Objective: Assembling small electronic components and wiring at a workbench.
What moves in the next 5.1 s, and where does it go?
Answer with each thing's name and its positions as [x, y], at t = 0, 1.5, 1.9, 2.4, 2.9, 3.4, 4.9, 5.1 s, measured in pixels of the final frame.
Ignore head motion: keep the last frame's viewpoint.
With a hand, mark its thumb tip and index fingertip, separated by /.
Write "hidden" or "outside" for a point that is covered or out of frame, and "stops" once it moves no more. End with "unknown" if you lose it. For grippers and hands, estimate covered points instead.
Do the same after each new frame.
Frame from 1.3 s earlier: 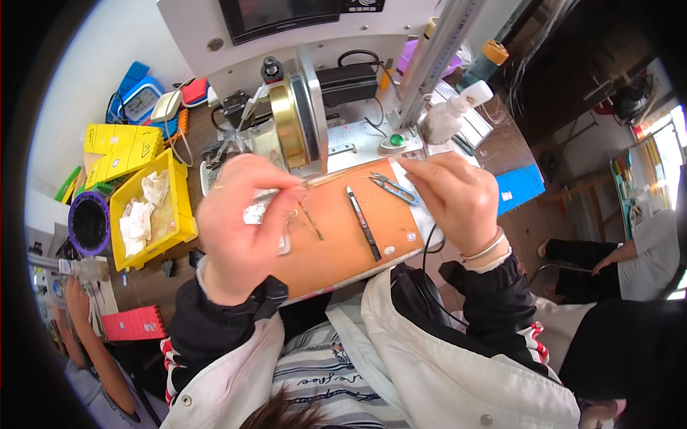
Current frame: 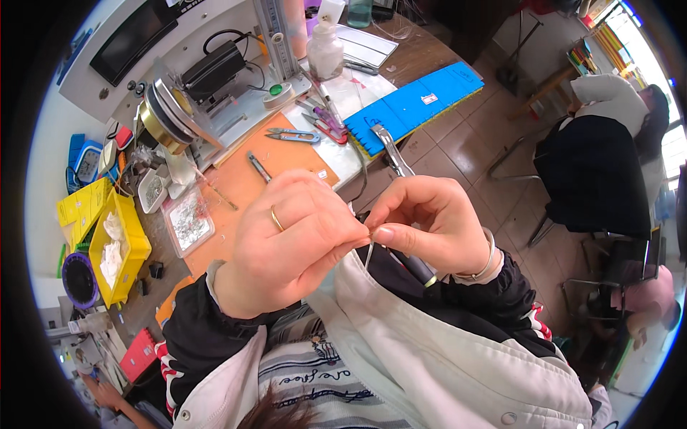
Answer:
thin clear fishing line with tied hook: [370, 238] [403, 133] [404, 141] [430, 129] [415, 132] [409, 135] hidden hidden
left hand: [357, 238]/[356, 232] [396, 159]/[397, 127] [396, 160]/[401, 130] [398, 161]/[403, 124] [398, 165]/[402, 128] [397, 165]/[402, 127] [405, 154]/[394, 117] [446, 143]/[428, 82]
right hand: [374, 235]/[374, 229] [407, 136]/[404, 139] [407, 140]/[404, 142] [433, 131]/[436, 130] [420, 132]/[425, 132] [414, 133]/[420, 134] unknown

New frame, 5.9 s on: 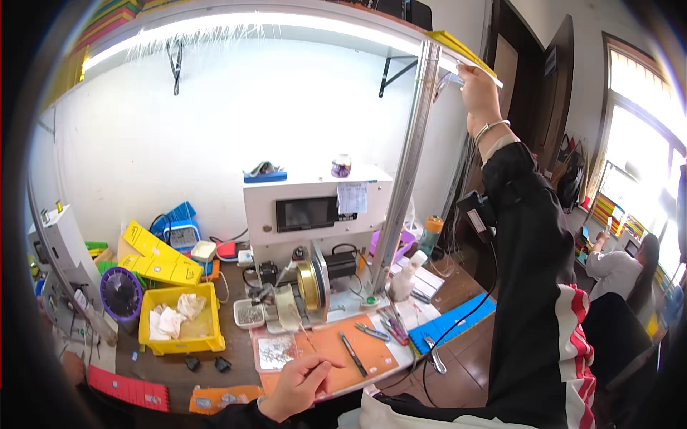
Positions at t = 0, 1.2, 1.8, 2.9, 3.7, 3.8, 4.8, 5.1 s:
thin clear fishing line: hidden [403, 233] [391, 270] [333, 277] [343, 280] [349, 283] [335, 343] [334, 343]
left hand: [328, 366]/[342, 368] [349, 406]/[359, 403] [315, 379]/[322, 367] [291, 303]/[293, 293] [233, 292]/[232, 276] [224, 295]/[224, 280] [266, 348]/[263, 343] [262, 349]/[259, 342]
right hand: [457, 66]/[451, 68] [420, 252]/[403, 236] [396, 269]/[393, 272] [337, 278]/[332, 278] [361, 287]/[356, 279] [364, 291]/[358, 284] [340, 344]/[334, 343] [338, 344]/[333, 343]

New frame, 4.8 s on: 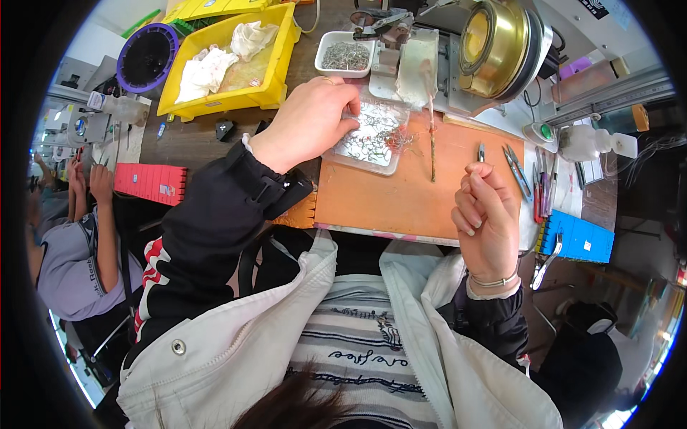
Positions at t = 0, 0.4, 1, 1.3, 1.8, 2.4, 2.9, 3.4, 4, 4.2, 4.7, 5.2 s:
thin clear fishing line: [470, 169] [469, 169] [384, 149] [392, 141] [397, 127] [418, 49] [419, 29] [426, 42] [425, 43] [427, 35] [422, 29] [422, 34]
small metal fishing hook: hidden [352, 117] [379, 149] [383, 137] [391, 125] outside outside [415, 13] [422, 18] hidden hidden hidden
left hand: [351, 120]/[350, 110] [343, 120]/[343, 108] [366, 160]/[365, 119] [370, 152]/[364, 117] [373, 130]/[384, 95] outside outside [399, 15]/outside [406, 20]/[407, 11] [408, 21]/[408, 14] [402, 26]/[410, 2] [366, 88]/[342, 16]
right hand: [477, 178]/[469, 168] [473, 175]/[465, 167] [387, 155]/[395, 144] [391, 150]/[404, 141] [401, 137]/[407, 138] [422, 74]/[415, 66] [431, 45]/[425, 51] [432, 52]/[428, 56] [423, 71]/[422, 71] [429, 47]/[424, 49] [422, 34]/[421, 39] [426, 34]/[426, 39]

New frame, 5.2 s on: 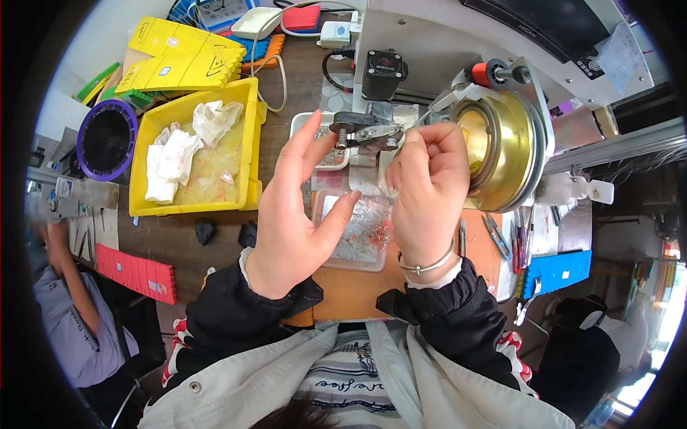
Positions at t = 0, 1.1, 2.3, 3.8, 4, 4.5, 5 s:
thin clear fishing line: [408, 131] [375, 175] [405, 176] [399, 168] [393, 171] [406, 132] [410, 168]
left hand: [350, 197]/[319, 115] [333, 178]/[361, 148] [324, 129]/[315, 136] [384, 224]/[394, 216] [380, 221]/[395, 207] [390, 112]/[397, 104] [382, 202]/[409, 198]
right hand: [413, 131]/[413, 137] [390, 188]/[372, 186] [408, 180]/[405, 210] [407, 168]/[390, 173] [399, 168]/[389, 172] [407, 120]/[397, 122] [414, 186]/[413, 197]

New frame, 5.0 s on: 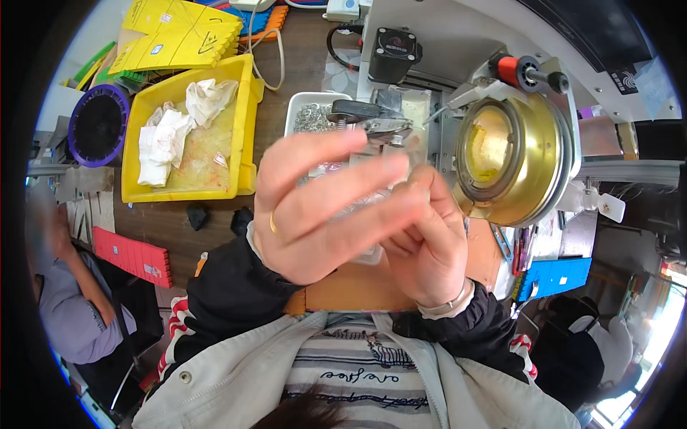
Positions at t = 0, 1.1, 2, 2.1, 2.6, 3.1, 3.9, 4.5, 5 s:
long cotton-tipped swab stick: hidden [423, 207] [470, 214] [463, 208] [422, 198] [396, 234] stops
left hand: [379, 202]/[409, 203] [384, 173]/[404, 181] [386, 173]/[401, 178] [389, 173]/[401, 178] [390, 178]/[402, 181] [378, 155]/[390, 160] [376, 158]/[393, 162] [380, 164]/[397, 170] [376, 163]/[393, 168]
right hand: [416, 187]/[414, 198] [423, 234]/[418, 213] [470, 262]/[463, 238] [463, 253]/[457, 230] [432, 241]/[424, 205] outside unknown

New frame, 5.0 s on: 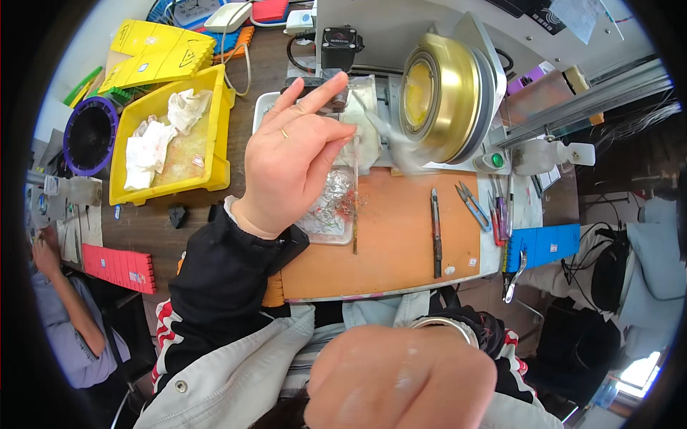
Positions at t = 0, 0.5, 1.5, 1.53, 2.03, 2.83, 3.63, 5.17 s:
slim black craft knife: [436, 233] [436, 233] [436, 233] [436, 233] [436, 233] [436, 233] [436, 233] [545, 227]
left hand: [331, 134]/[346, 134] [336, 139]/[346, 136] [344, 152]/[356, 147] [343, 154]/[356, 148] [342, 157]/[357, 148] [345, 159]/[357, 149] [337, 138]/[354, 133] [352, 140]/[352, 137]
right hand: outside outside [436, 243]/[438, 242] [437, 244]/[438, 243] [436, 253]/[438, 250] [433, 250]/[435, 250] [434, 240]/[439, 232] [539, 215]/[521, 203]

